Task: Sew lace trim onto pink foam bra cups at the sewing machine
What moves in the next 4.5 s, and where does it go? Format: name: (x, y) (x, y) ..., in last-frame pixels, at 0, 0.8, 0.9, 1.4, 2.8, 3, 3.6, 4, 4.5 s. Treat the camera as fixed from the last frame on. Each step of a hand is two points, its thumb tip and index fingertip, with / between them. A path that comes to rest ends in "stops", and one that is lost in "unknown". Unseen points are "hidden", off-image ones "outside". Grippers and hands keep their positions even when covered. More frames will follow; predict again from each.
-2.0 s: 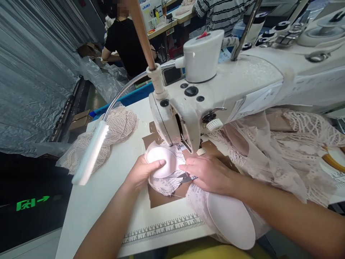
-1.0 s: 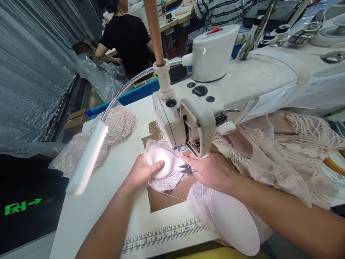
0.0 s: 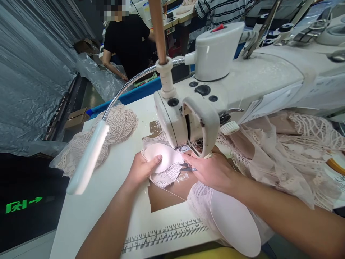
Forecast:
pink foam bra cup with lace: (163, 162) (162, 160) (160, 161) (138, 189) (66, 158) (73, 160) (76, 159) stops
pink foam bra cup with lace: (230, 216) (230, 216) (230, 216) (230, 216) (102, 129) (114, 125) stops
metal thread snips: (189, 168) (189, 168) (188, 168) (193, 173) (59, 159) (108, 173) (300, 177) outside outside
pink foam bra cup with lace: hidden hidden hidden hidden hidden hidden hidden (251, 179) outside
left hand: (162, 157)/(161, 152) (156, 154)/(153, 146) (153, 157)/(150, 148) (130, 204)/(129, 183) (46, 167)/(49, 159) (87, 164)/(80, 152) (176, 207)/(179, 191) (296, 170)/(280, 161) outside
right hand: (196, 165)/(184, 158) (193, 165)/(182, 157) (193, 165)/(181, 157) (195, 165)/(180, 160) (96, 151)/(88, 149) (129, 158)/(118, 161) (276, 167)/(270, 163) (315, 187)/(287, 182) outside/(296, 163)

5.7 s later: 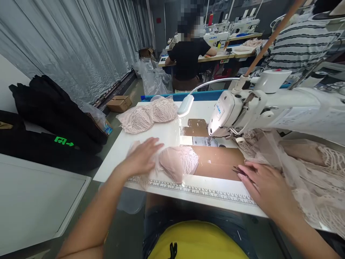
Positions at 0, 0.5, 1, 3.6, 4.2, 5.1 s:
metal thread snips: (244, 173) (261, 178) stops
pink foam bra cup with lace: (178, 163) (198, 165) (203, 170) (211, 197) (205, 185) (201, 186)
pink foam bra cup with lace: (139, 163) (136, 151) stops
left hand: (153, 159)/(162, 145) (185, 172)/(187, 165) (191, 184)/(194, 180) (218, 178)/(213, 179) (188, 158)/(195, 175) (198, 188)/(196, 166)
right hand: (239, 175)/(235, 168) (202, 172)/(199, 172) (215, 169)/(219, 168) (217, 186)/(207, 165) (223, 169)/(218, 179) (207, 182)/(206, 186)

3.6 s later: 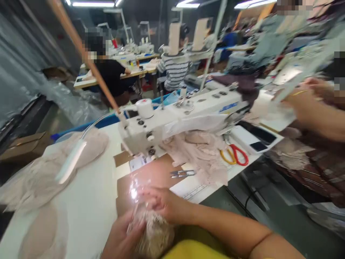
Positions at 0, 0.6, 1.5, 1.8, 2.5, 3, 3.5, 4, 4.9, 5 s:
pink foam bra cup with lace: (153, 232) (145, 223) (138, 233) (141, 233) (145, 233) (152, 231) (90, 190) (132, 179) (133, 173) (133, 173)
left hand: (145, 214)/(149, 210) (114, 209)/(133, 218) (126, 249)/(124, 214) (131, 238)/(134, 224) (130, 222)/(132, 228) (137, 219)/(138, 224) (97, 182)/(96, 190) (147, 178)/(148, 182) (143, 168)/(148, 164) (143, 168)/(148, 163)
right hand: (149, 221)/(139, 198) (147, 201)/(150, 210) (134, 232)/(138, 232) (132, 221)/(138, 227) (134, 220)/(137, 215) (135, 216)/(144, 218) (158, 174)/(160, 176) (154, 174)/(152, 178) (155, 168)/(149, 168) (155, 168)/(149, 168)

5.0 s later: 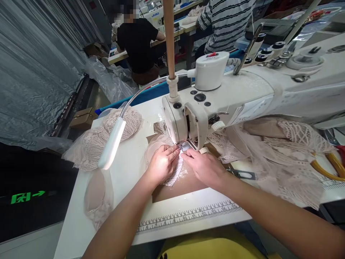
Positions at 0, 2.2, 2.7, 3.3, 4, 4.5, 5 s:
pink foam bra cup with lace: (164, 158) (141, 188) (141, 188) (116, 190) (106, 192) stops
pink foam bra cup with lace: (99, 196) (169, 200) (194, 199) (192, 197) (191, 194) (198, 221) (191, 200)
left hand: (179, 157)/(184, 152) (178, 256)/(169, 201) outside/(195, 254) (130, 202)/(124, 186) (165, 247)/(175, 235) outside/(182, 225) outside/(189, 239)
right hand: (193, 159)/(184, 157) outside outside/(199, 229) unknown

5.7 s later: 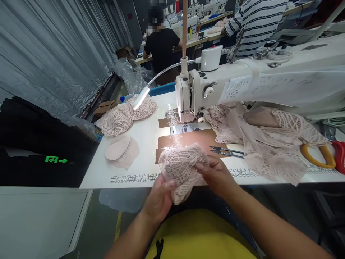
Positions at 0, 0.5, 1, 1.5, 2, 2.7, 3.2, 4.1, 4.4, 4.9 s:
pink foam bra cup with lace: (182, 168) (191, 160) (180, 182) (181, 173) (181, 167) (158, 130) (168, 137) (170, 132) (170, 133) (175, 149)
left hand: (176, 180)/(176, 162) (166, 188)/(164, 186) (180, 188)/(180, 182) (176, 160)/(177, 164) (179, 157)/(180, 163) (167, 133)/(167, 139) (186, 138)/(188, 140) (183, 132)/(186, 132) (180, 132)/(184, 127) (173, 154)/(185, 154)
right hand: (195, 165)/(191, 167) (201, 165)/(200, 164) (179, 172)/(184, 179) (180, 157)/(185, 161) (182, 154)/(185, 159) (198, 135)/(194, 137) (194, 143)/(190, 145) (195, 138)/(187, 137) stops

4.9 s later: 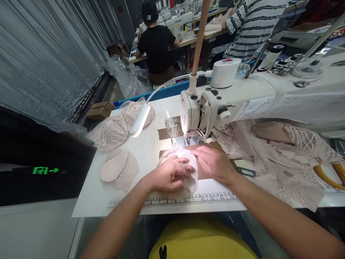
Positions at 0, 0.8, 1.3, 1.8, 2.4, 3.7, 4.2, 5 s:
pink foam bra cup with lace: (180, 170) (184, 175) (178, 167) (173, 160) (173, 163) (172, 162) (172, 160) (166, 143)
left hand: (179, 177)/(191, 177) (186, 159)/(190, 148) (179, 156)/(189, 146) (186, 159)/(184, 165) (186, 166)/(190, 167) (182, 164)/(191, 155) (181, 160)/(190, 152) (183, 153)/(190, 148)
right hand: (200, 156)/(191, 155) (200, 155)/(194, 156) (199, 153)/(192, 152) (201, 165)/(196, 168) (209, 173)/(198, 171) (207, 167)/(199, 168) (205, 164)/(199, 167) (199, 153)/(193, 153)

